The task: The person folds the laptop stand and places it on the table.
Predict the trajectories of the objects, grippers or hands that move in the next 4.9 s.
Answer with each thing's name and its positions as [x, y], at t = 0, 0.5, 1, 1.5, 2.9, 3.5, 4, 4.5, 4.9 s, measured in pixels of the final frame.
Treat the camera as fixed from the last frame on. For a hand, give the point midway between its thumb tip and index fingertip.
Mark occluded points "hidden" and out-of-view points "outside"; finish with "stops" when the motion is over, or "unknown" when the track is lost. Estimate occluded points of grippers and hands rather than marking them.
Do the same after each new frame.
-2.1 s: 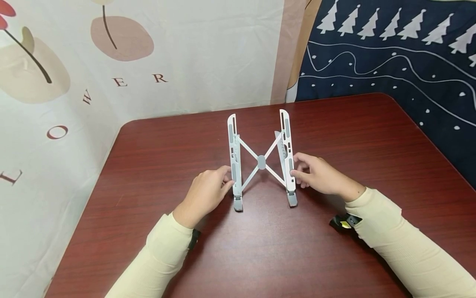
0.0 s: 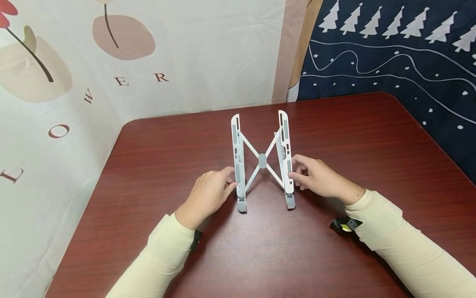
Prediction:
left hand: [229, 179] [229, 179] [230, 180] [230, 181] [234, 182] [235, 183] stops

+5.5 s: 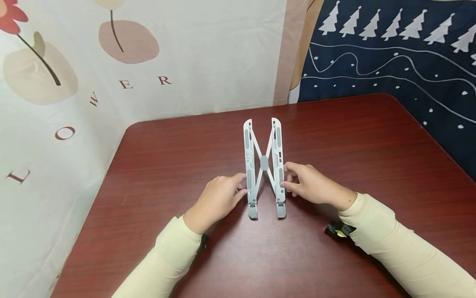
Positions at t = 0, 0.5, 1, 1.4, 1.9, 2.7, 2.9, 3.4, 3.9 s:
left hand: [240, 186] [240, 185] [242, 186] [244, 188] [246, 189] [248, 193] stops
right hand: [276, 183] [273, 183] [272, 184] [270, 185] [269, 186] [266, 188] [266, 188] [266, 189] [273, 177]

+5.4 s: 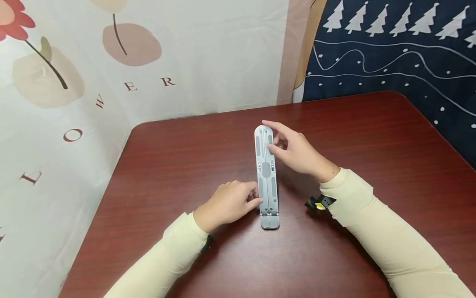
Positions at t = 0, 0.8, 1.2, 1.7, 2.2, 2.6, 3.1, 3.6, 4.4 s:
left hand: [252, 202] [253, 203] [254, 203] [254, 204] [252, 204] [249, 204] [243, 199] [236, 193] [235, 191]

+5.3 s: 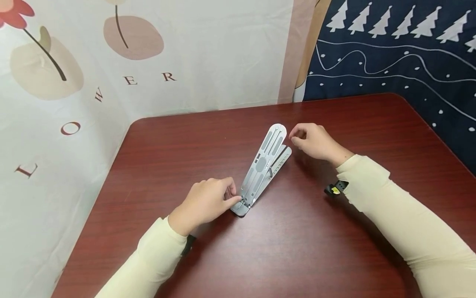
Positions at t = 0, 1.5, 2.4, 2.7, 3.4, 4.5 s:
left hand: [230, 200] [235, 215] [227, 208] [221, 202] [220, 197] [220, 191]
right hand: [286, 138] [281, 153] [288, 159] [290, 161] [294, 167] [298, 173]

